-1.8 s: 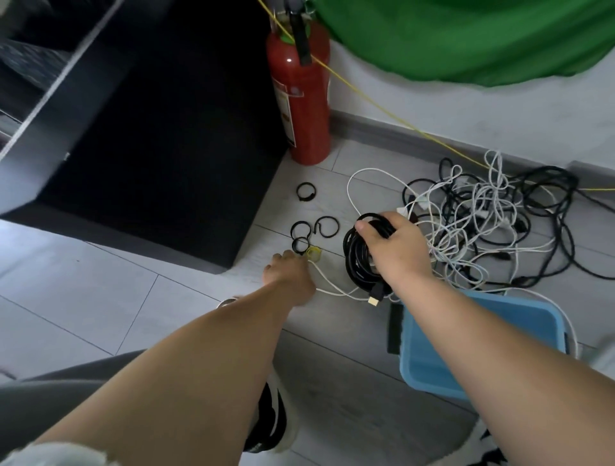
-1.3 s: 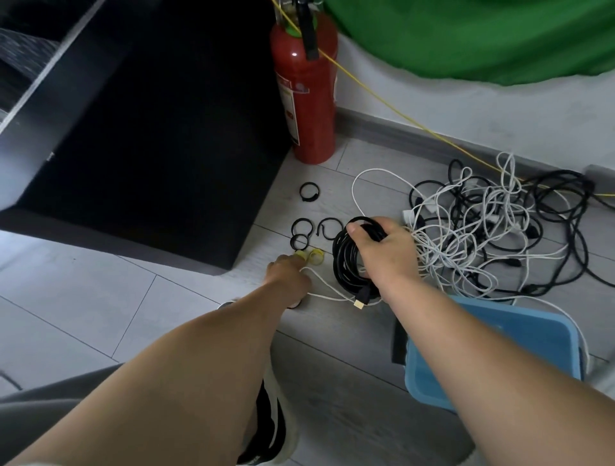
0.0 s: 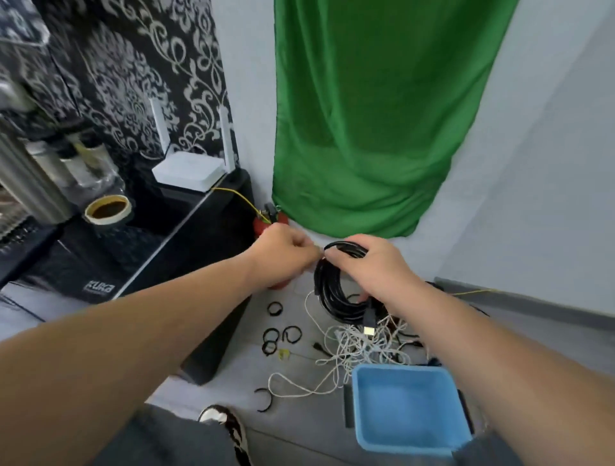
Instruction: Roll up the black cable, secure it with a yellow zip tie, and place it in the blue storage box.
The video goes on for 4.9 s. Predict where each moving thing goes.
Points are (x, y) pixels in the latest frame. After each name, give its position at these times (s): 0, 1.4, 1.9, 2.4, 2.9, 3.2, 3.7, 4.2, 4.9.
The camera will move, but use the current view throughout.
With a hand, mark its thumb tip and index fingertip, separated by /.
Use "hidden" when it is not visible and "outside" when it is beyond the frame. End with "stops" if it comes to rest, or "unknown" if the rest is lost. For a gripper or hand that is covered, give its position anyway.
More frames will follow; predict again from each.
coiled black cable: (344, 283) (350, 276) (354, 283) (355, 293) (360, 292) (348, 297) (343, 292) (344, 283) (346, 283)
yellow cable tie: hidden (332, 227) (338, 233) (333, 241) (336, 259) (338, 249) (340, 247) (338, 249) (345, 247)
left hand: (317, 254)/(303, 267) (328, 225)/(329, 230) (333, 226)/(344, 226) (330, 236)/(336, 230) (335, 241)/(351, 244) (335, 247)/(341, 228) (340, 247)/(345, 223) (336, 249)/(348, 224) (338, 235)/(308, 258)
right hand: (323, 247)/(332, 250) (337, 241)/(329, 222) (341, 245)/(333, 233) (350, 246)/(328, 243) (357, 243)/(336, 242) (340, 236)/(339, 260) (340, 230)/(338, 255) (337, 237)/(341, 229) (342, 226)/(337, 244)

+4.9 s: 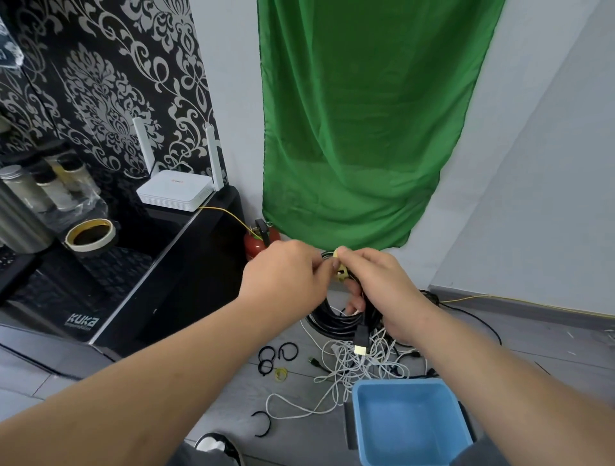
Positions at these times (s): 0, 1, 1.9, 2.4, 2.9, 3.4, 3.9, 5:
coiled black cable: (344, 307) (354, 284) (368, 288) (358, 289) (345, 302) (338, 307) (342, 300) (414, 405)
yellow cable tie: (341, 271) (351, 237) (363, 245) (361, 240) (341, 249) (332, 262) (337, 261) (392, 384)
blue storage box: (410, 424) (410, 424) (410, 424) (410, 424) (410, 424) (410, 424) (410, 424) (436, 422)
left hand: (334, 258)/(304, 284) (343, 255)/(349, 279) (349, 265)/(352, 273) (345, 243)/(348, 245) (337, 243)/(336, 246) (337, 248)/(331, 245) (312, 238)/(323, 230) (379, 394)/(374, 386)
right hand: (337, 249)/(333, 267) (344, 247)/(343, 230) (354, 238)/(351, 229) (346, 249)/(340, 237) (337, 257)/(330, 254) (330, 273)/(333, 236) (337, 266)/(339, 259) (430, 379)/(432, 396)

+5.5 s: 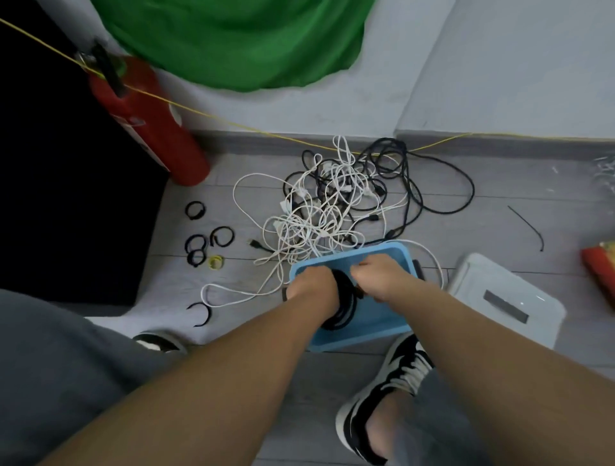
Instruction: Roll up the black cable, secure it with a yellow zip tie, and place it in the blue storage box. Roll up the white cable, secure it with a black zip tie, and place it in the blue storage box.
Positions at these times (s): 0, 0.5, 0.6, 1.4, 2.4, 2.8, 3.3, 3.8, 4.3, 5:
coiled black cable: (341, 300) (325, 329) stops
yellow cable tie: (318, 290) (321, 310) stops
blue storage box: (357, 296) (351, 310) (345, 324) (354, 342) stops
white cable: (303, 229) (303, 229) (303, 229) (289, 254) (302, 213) outside (357, 80) outside (379, 16) (355, 32)
left hand: (320, 293)/(315, 283) (294, 310)/(298, 285) (291, 312)/(297, 286) (277, 287)/(273, 283) (323, 133)/(336, 122) (288, 36)/outside (310, 136)/(298, 62) (381, 25)/(365, 31) outside outside
right hand: (357, 270)/(365, 278) (359, 328)/(362, 337) (358, 329)/(363, 343) (298, 279)/(303, 279) (332, 115)/(291, 158) unknown

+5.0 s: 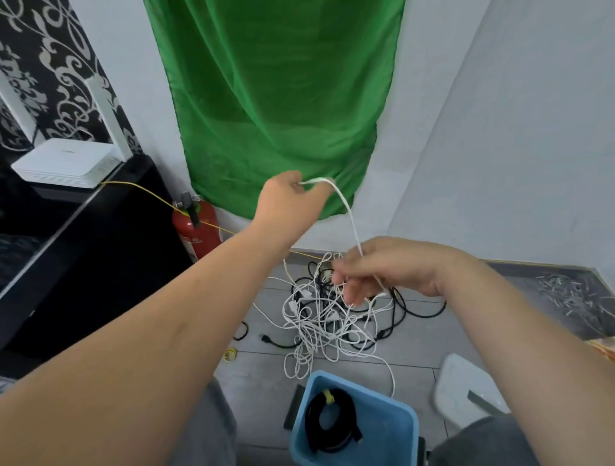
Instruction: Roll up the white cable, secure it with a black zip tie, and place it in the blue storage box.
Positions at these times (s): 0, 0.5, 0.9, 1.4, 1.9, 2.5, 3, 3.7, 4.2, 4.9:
white cable: (351, 216) (357, 241) (350, 202) (347, 206) (365, 229) (363, 238) (350, 218) (367, 223) (354, 200) (369, 206)
left hand: (331, 176)/(310, 193) (366, 295)/(370, 281) (346, 228)/(351, 245) (292, 147)/(303, 142) (368, 246)/(344, 262) (361, 191)/(357, 224) (296, 164)/(315, 194) (327, 164)/(343, 192) (265, 156)/(295, 167) (337, 168)/(357, 190)
right hand: (331, 262)/(341, 288) (398, 169)/(386, 186) (373, 212)/(359, 236) (370, 271)/(363, 289) (423, 171)/(397, 176) (368, 223)/(356, 235) (379, 243)/(380, 266) (355, 231)/(353, 217) (396, 230)/(385, 239) (358, 237)/(356, 204)

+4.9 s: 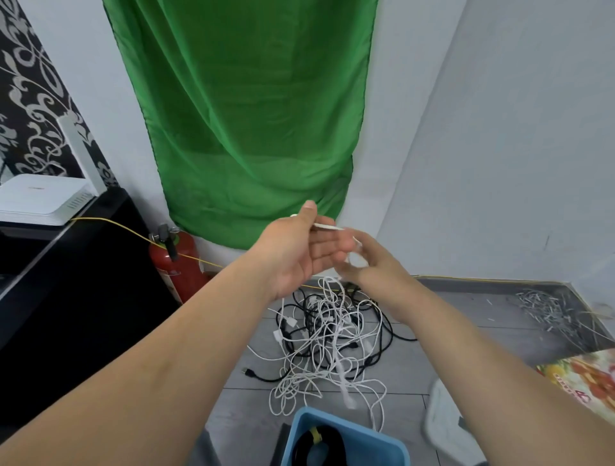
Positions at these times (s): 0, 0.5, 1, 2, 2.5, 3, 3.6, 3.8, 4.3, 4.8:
white cable: (346, 240) (338, 201) (355, 232) (388, 167) (393, 267) (359, 262) (381, 216) (377, 242) (354, 262) (339, 284)
left hand: (312, 205)/(332, 226) (254, 129)/(285, 149) (309, 185)/(300, 211) (278, 75)/(291, 80) (415, 231)/(423, 197) (363, 224)/(359, 237) (310, 218)/(296, 241) (320, 233)/(315, 253) (331, 247)/(315, 268) (314, 204)/(318, 227)
right hand: (336, 271)/(334, 237) (373, 260)/(362, 272) (408, 196)/(396, 202) (439, 222)/(432, 260) (413, 198)/(390, 208) (358, 252)/(354, 268) (441, 178)/(446, 199) (425, 176)/(415, 217) (450, 247)/(433, 275) (425, 324)/(434, 343)

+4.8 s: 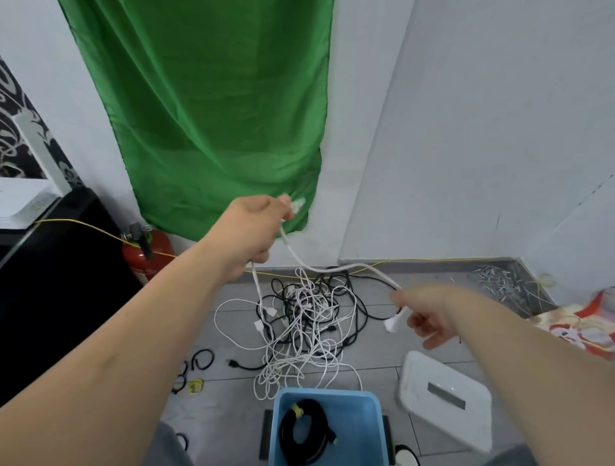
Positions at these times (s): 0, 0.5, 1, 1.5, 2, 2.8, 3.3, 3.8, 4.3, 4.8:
white cable: (312, 268) (313, 209) (317, 193) (295, 199) (318, 260) (296, 201) (334, 202) (361, 268) (315, 232) (353, 288)
left hand: (285, 194)/(290, 216) (308, 218)/(324, 219) (314, 208)/(340, 219) (246, 175)/(233, 195) (257, 231)/(234, 239) (235, 162)/(240, 176) (322, 248)/(311, 271) (352, 279)/(334, 289) (314, 253)/(312, 282) (339, 309)/(338, 317)
right hand: (392, 300)/(400, 316) (325, 261)/(303, 251) (303, 235)/(295, 229) (377, 235)/(364, 260) (378, 229)/(375, 246) (362, 262)/(379, 286) (383, 169)/(382, 177) (369, 218)/(365, 224) (332, 207)/(324, 209) (374, 224)/(370, 228)

